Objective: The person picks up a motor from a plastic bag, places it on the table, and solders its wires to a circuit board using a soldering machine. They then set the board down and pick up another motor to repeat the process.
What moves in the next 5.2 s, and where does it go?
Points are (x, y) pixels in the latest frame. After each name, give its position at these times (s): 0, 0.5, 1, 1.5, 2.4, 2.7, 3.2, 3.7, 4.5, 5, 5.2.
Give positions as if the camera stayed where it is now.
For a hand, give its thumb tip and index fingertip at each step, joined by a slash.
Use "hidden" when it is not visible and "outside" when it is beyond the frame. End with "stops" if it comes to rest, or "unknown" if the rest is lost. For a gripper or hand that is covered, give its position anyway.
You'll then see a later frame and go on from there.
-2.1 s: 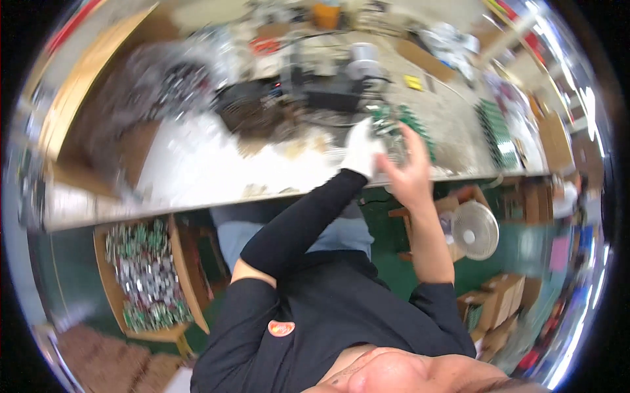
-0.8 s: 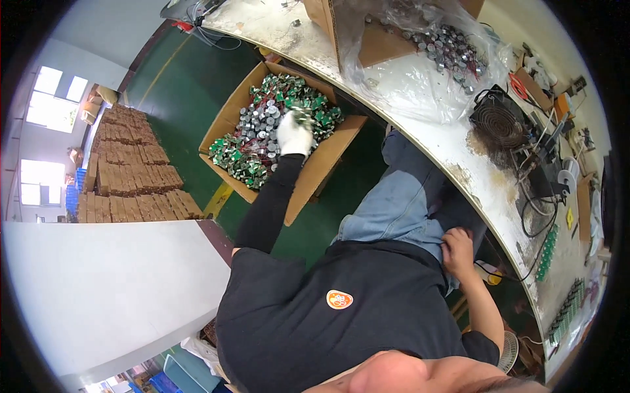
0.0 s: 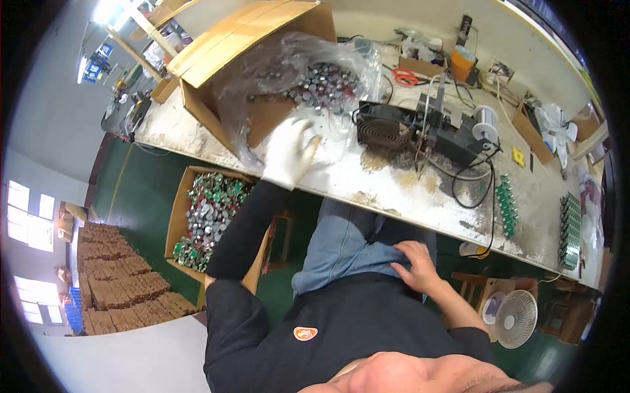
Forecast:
green circuit board strip: (505, 206) (505, 206) (508, 209) (499, 202) (459, 211) (467, 212) (483, 216) (418, 222) (412, 219) stops
small round wired motor: hidden hidden hidden hidden hidden (334, 158) (320, 159) (371, 174) (385, 173) stops
left hand: (314, 138)/(308, 124) (342, 119)/(340, 114) (304, 147)/(296, 129) (321, 164)/(319, 152) (333, 174)/(328, 156) (339, 167)/(333, 151) (335, 174)/(336, 166) (393, 190)/(392, 189) (410, 194)/(407, 199) stops
right hand: (396, 266)/(398, 251) (458, 262)/(460, 258) (517, 208)/(525, 202) (507, 205)/(511, 206) (471, 217)/(474, 202) (466, 235)/(459, 227) (491, 223)/(498, 212) (424, 211)/(426, 209) (419, 208)/(419, 205) stops

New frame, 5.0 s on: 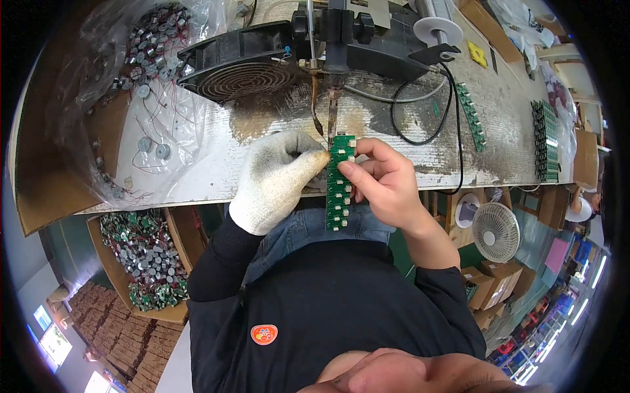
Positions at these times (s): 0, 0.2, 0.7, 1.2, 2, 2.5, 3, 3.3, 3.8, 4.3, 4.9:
green circuit board strip: (340, 183) (339, 186) (339, 187) (341, 187) (360, 165) (352, 164) (344, 164) (339, 172) (337, 171) (340, 171) (337, 177)
small round wired motor: (145, 144) (145, 144) (145, 144) (145, 144) (145, 144) (145, 146) (213, 147) (267, 151) (275, 149) stops
left hand: (324, 156)/(323, 159) (322, 159)/(321, 163) (315, 154)/(319, 158) (313, 153)/(318, 158) (174, 159)/(158, 156) (149, 174)/(147, 161) (254, 171)/(259, 165) (305, 172)/(307, 169) (316, 164)/(322, 173) (318, 164)/(324, 176) (318, 161)/(321, 168)
right hand: (344, 168)/(344, 160) (343, 171)/(343, 164) (344, 173)/(346, 166) (345, 173)/(347, 167) (358, 166)/(361, 136) unknown

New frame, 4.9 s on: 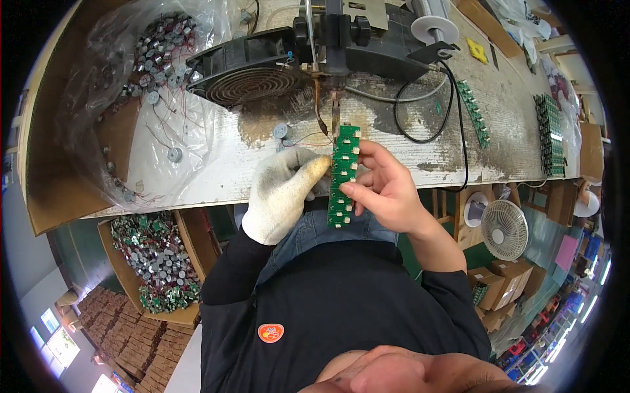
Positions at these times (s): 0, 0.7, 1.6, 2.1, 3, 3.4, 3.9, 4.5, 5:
green circuit board strip: (344, 177) (345, 175) (355, 164) (352, 164) (345, 163) (346, 155) (345, 158) stops
small round wired motor: (174, 154) (174, 154) (178, 155) (171, 177) hidden hidden hidden hidden hidden
left hand: (324, 161)/(327, 168) (320, 149)/(327, 158) (196, 156)/(180, 160) (183, 159)/(177, 156) (325, 163)/(323, 166) (321, 157)/(319, 160) (320, 158)/(318, 162) (319, 152)/(320, 154) (316, 159)/(309, 153)
right hand: (347, 187)/(346, 149) (348, 187)/(348, 148) (354, 181)/(357, 133) stops

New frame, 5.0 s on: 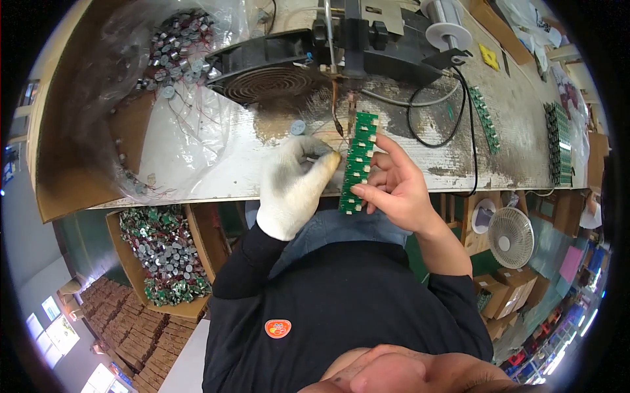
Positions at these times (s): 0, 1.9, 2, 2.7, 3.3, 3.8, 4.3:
green circuit board strip: (359, 163) (361, 148) (361, 147) (364, 144) (363, 147) stops
small round wired motor: (167, 92) (281, 139) (281, 138) (286, 135) stops
right hand: (359, 191)/(369, 135) (361, 187)/(375, 124) stops

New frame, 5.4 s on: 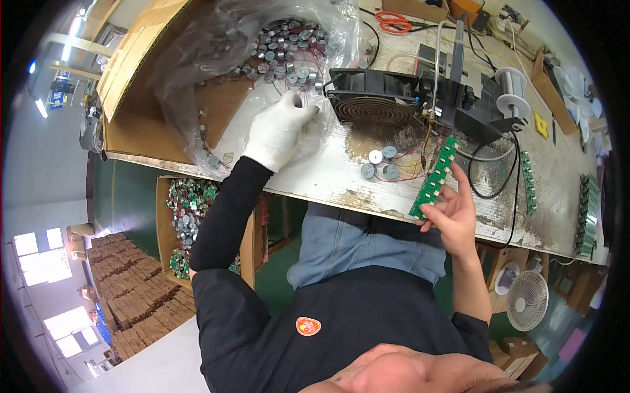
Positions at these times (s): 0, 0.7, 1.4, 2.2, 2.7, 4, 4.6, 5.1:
small round wired motor: (298, 101) (316, 143) hidden hidden (378, 165) (377, 163) (361, 158) (368, 163)
left hand: (298, 122)/(310, 113) (330, 163)/(331, 155) (402, 195)/(397, 189) (408, 187)/(403, 186) (408, 189)/(404, 194) (405, 191)/(398, 182) (388, 205)/(400, 195) (400, 200)/(400, 193)

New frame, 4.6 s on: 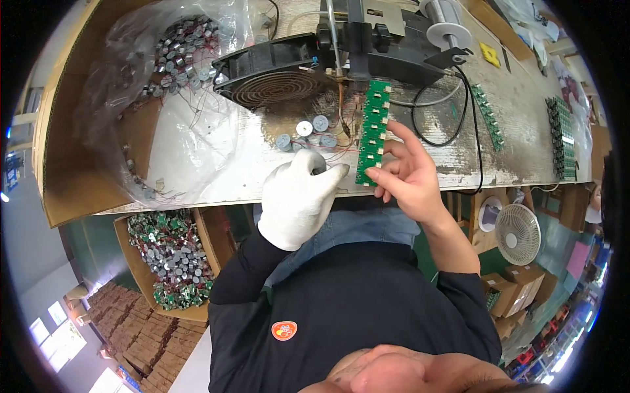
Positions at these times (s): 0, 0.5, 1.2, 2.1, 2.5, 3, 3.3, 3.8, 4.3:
green circuit board strip: (373, 134) (372, 137) (373, 135) (373, 137) (373, 133) (386, 124) stops
small round wired motor: hidden hidden hidden hidden hidden hidden (195, 94) (208, 132) (259, 168)
left hand: (329, 183)/(338, 169) (339, 175)/(338, 167) (345, 158)/(346, 164) (346, 158)/(346, 164) (322, 162)/(318, 154) (210, 134)/(200, 124) (207, 102)/(196, 98) (191, 134)/(188, 132) (246, 145)/(251, 137)
right hand: (373, 173)/(384, 122) (372, 177)/(380, 126) (371, 180)/(383, 124) (370, 180)/(380, 126) (371, 175)/(385, 121) (381, 159)/(395, 115) stops

